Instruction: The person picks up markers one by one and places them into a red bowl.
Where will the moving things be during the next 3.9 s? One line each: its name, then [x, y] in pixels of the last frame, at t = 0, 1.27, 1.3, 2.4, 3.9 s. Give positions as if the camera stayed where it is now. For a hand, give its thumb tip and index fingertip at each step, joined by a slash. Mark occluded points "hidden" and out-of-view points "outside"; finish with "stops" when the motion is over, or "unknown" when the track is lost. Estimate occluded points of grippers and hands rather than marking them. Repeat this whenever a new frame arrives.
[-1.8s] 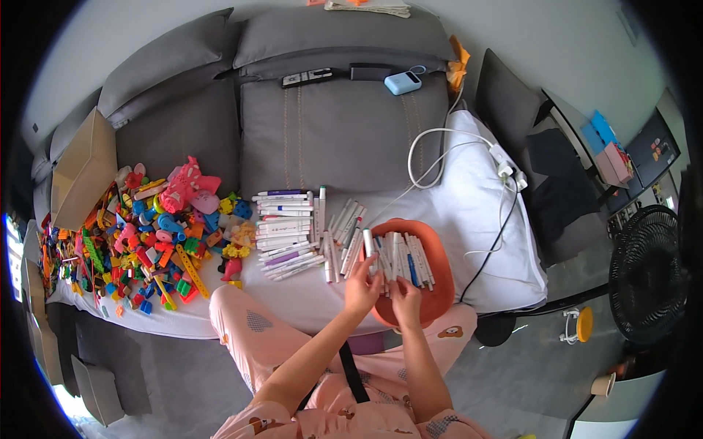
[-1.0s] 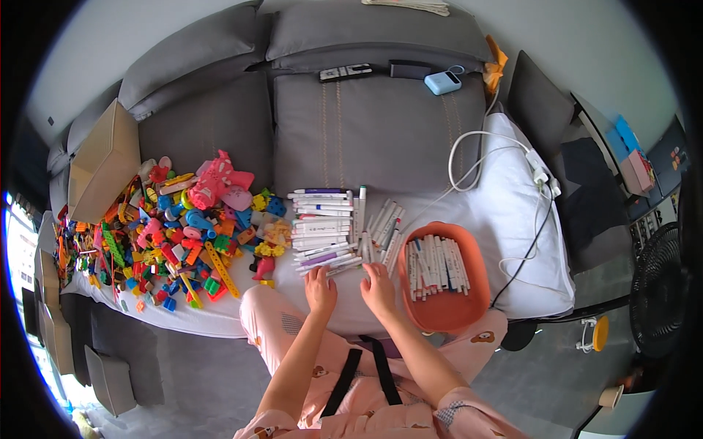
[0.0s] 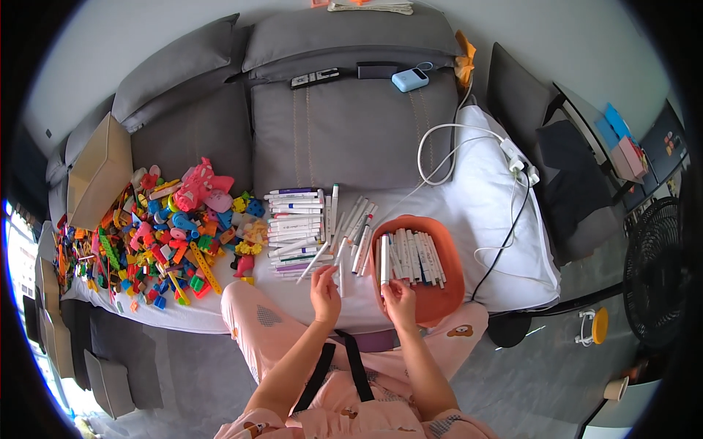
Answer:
white marker: [339, 254] [309, 258] [319, 255] hidden hidden
left hand: [328, 279]/[335, 266] [320, 289]/[319, 274] [328, 287]/[329, 270] [291, 281]/[283, 264] [399, 268]/[405, 248]
right hand: [382, 285]/[382, 284] [346, 288]/[351, 279] [351, 286]/[355, 277] [321, 280]/[317, 262] [417, 279]/[423, 269]

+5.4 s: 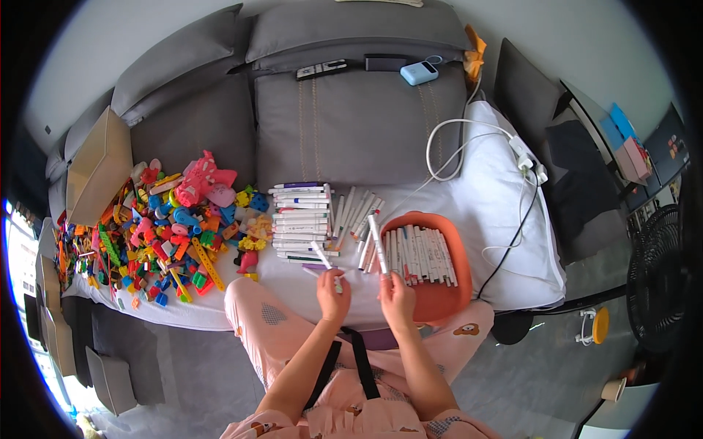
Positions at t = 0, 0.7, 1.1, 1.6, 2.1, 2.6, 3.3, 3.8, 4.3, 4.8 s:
purple marker: [319, 267] [319, 267] [326, 275] [424, 256] [465, 248] stops
white marker: [312, 273] [315, 276] [297, 281] [395, 245] hidden hidden hidden hidden hidden hidden
white marker with black tip: hidden hidden hidden hidden [369, 241] [369, 241] [364, 277] [380, 270] [386, 257] hidden
bunch of white markers: [358, 212] [358, 212] [358, 212] [358, 212] [358, 212] [359, 209] [365, 234] [352, 241] [342, 248] [338, 262]
thin white charging cable: [439, 172] [439, 172] [439, 172] [439, 172] [439, 172] [439, 172] [439, 172] [439, 172] [439, 172] [435, 190]
left hand: [343, 281]/[341, 274] [339, 287]/[334, 281] [317, 297]/[311, 292] [406, 268]/[403, 258] [372, 273]/[375, 264] [358, 232]/[356, 218] [372, 247]/[373, 229] [363, 246]/[364, 232] [361, 251]/[357, 241] [379, 250]/[378, 246]
right hand: [382, 277]/[384, 277] [352, 279]/[350, 271] [339, 286]/[342, 280] [421, 274]/[422, 271] [385, 282]/[394, 265] [396, 261]/[400, 244] [357, 274]/[373, 250] [373, 278]/[383, 259] [380, 276]/[391, 254] [385, 254]/[389, 246]

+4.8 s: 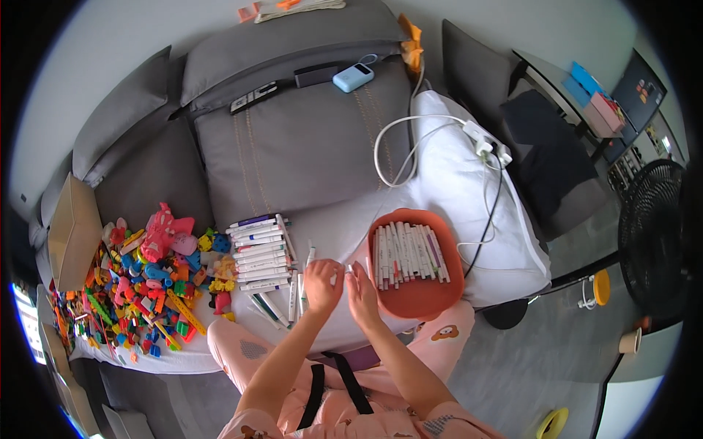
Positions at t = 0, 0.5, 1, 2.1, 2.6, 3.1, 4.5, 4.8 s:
red plastic bowl: [415, 263] [415, 263] [415, 263] [415, 263] [415, 263] [415, 263] [357, 267] [375, 267]
thin white charging cable: [384, 200] [443, 218] [434, 227] [483, 213] [490, 199] stops
black power cord: [491, 216] [491, 216] [491, 216] [525, 228] [532, 216] [532, 216] hidden hidden
left hand: [340, 272]/[338, 268] [417, 291]/[423, 281] [418, 286]/[427, 270] [485, 265]/[490, 238] [520, 285]/[531, 265] [477, 286]/[491, 279] [331, 292]/[317, 274] [305, 308]/[301, 301]
right hand: [346, 275]/[351, 265] [480, 282]/[479, 275] [463, 282]/[462, 279] [520, 268]/[523, 267] [534, 277]/[539, 267] [526, 293]/[532, 286] [350, 322]/[350, 315] [341, 313]/[341, 304]

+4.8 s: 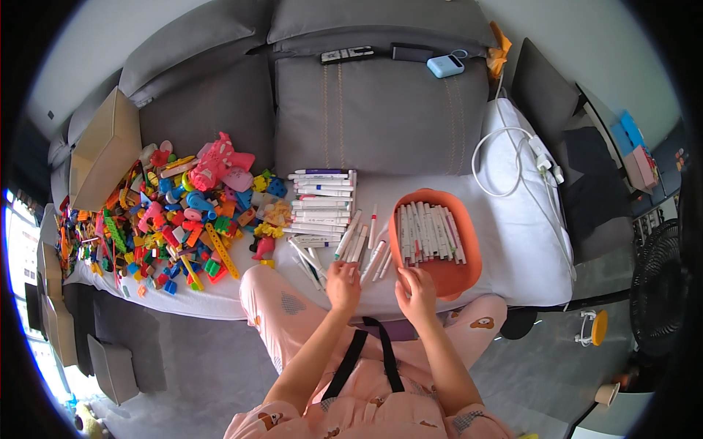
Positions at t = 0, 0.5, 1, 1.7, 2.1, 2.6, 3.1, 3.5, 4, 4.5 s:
red plastic bowl: [435, 244] [435, 244] [435, 244] [455, 252] [439, 258] stops
white marker: [305, 255] [300, 245] [429, 224] hidden hidden hidden hidden hidden hidden hidden
white marker: hidden [371, 254] [438, 222] hidden hidden hidden hidden hidden hidden hidden
white marker: hidden hidden hidden [361, 252] [361, 252] [352, 249] [419, 237] hidden hidden hidden
white marker: hidden hidden hidden [381, 254] [381, 254] [376, 251] [445, 233] hidden hidden hidden
white marker with orange tip: hidden hidden hidden hidden hidden hidden [351, 259] [357, 254] [357, 269] [435, 294]
slim white marker: hidden hidden hidden hidden hidden hidden [302, 273] [299, 264] [312, 258] [443, 276]
left hand: [356, 271]/[355, 263] [318, 260]/[311, 252] [428, 240]/[427, 225] [417, 263]/[407, 245] [363, 265]/[361, 258] [359, 265]/[351, 265] [421, 251]/[414, 237] [324, 277]/[316, 267] [328, 275]/[320, 267] [426, 279]/[432, 272]
right hand: [398, 281]/[400, 271] [363, 278]/[367, 271] [439, 242]/[440, 234] [418, 290]/[419, 279] [369, 290]/[368, 273] [373, 277]/[373, 266] [437, 259]/[439, 250] [351, 278]/[352, 263] [368, 285]/[374, 275] [449, 296]/[447, 289]

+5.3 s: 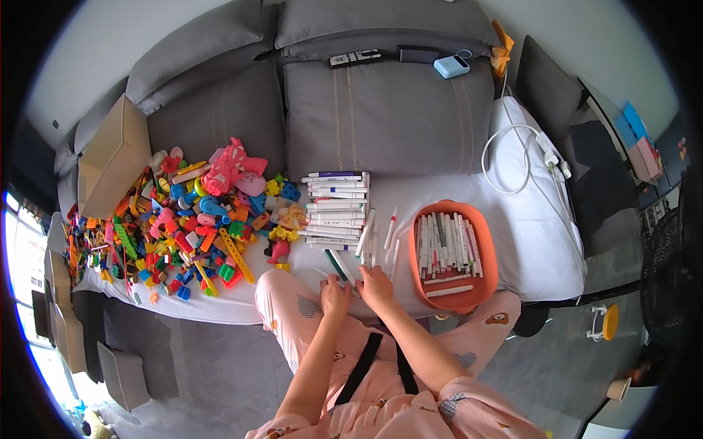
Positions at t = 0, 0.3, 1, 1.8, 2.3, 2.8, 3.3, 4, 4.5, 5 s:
dark green marker: [336, 266] [336, 266] [336, 266] [336, 266] [336, 266] [336, 266] [325, 261] [330, 263] [403, 242] [447, 268]
slim white marker: [335, 281] [321, 262] [459, 279] hidden hidden hidden hidden hidden hidden hidden
white marker: [373, 252] [381, 263] [451, 291] hidden hidden hidden hidden hidden hidden hidden
white marker with purple tip: hidden [373, 269] [373, 269] [364, 278] [467, 273] [444, 287] hidden hidden hidden hidden
white marker with green end: [344, 267] [344, 267] [344, 267] [335, 266] [392, 247] [455, 273] hidden hidden hidden hidden
slim white marker: hidden hidden [382, 247] [382, 247] [382, 247] [382, 247] [382, 247] [391, 239] [443, 280] hidden
left hand: [346, 284]/[334, 274] [340, 279]/[333, 269] [437, 274]/[443, 267] [348, 280]/[332, 273] [388, 278]/[382, 270] [419, 274]/[422, 265] [339, 274]/[331, 266] [339, 278]/[336, 269] [396, 260]/[396, 249] [398, 270]/[401, 262]
right hand: [359, 283]/[360, 269] [385, 280]/[391, 271] [455, 295]/[455, 288] [375, 296]/[372, 283] [454, 288]/[462, 279] [456, 291]/[453, 283] [373, 256]/[379, 239] [363, 272]/[367, 260] [458, 283]/[459, 280] [419, 293]/[422, 278]

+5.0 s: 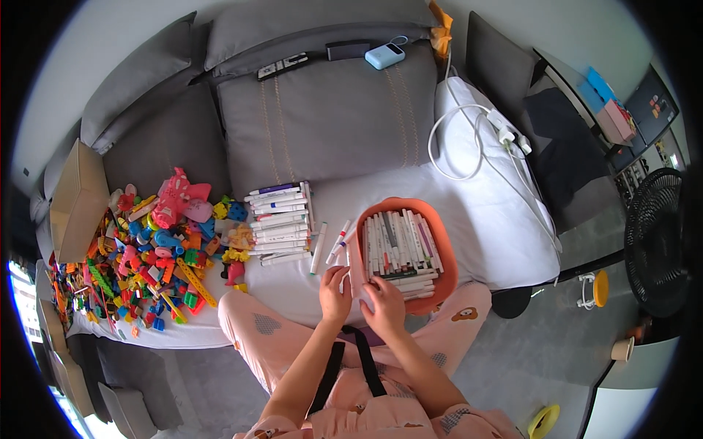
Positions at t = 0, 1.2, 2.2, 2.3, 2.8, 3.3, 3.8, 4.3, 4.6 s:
white marker with red band: [339, 239] [339, 239] [334, 233] [329, 240] [387, 278] hidden hidden hidden hidden
white marker with green tip: [319, 248] [319, 248] [316, 264] [313, 268] [371, 241] hidden hidden hidden hidden
slim pale marker: [350, 271] [365, 293] hidden hidden hidden hidden hidden hidden hidden
white marker: [338, 255] [341, 241] hidden hidden hidden hidden hidden hidden hidden
handful of white markers: [281, 238] [281, 238] [281, 238] [281, 238] [281, 238] [281, 238] [281, 238] [283, 242] [289, 251]
left hand: [348, 278]/[350, 269] [340, 267]/[338, 256] [316, 288]/[316, 280] [315, 289]/[312, 280] [355, 265]/[354, 252] [357, 271]/[360, 253] [283, 253]/[275, 236] [300, 255]/[285, 241] [297, 265]/[296, 254]
right hand: [374, 298]/[373, 284] [394, 296]/[390, 285] [327, 257]/[330, 250] [329, 260]/[332, 255] [410, 286]/[408, 274] [365, 300]/[368, 295] [297, 264]/[291, 247] [291, 240]/[295, 221] [307, 263]/[315, 245]

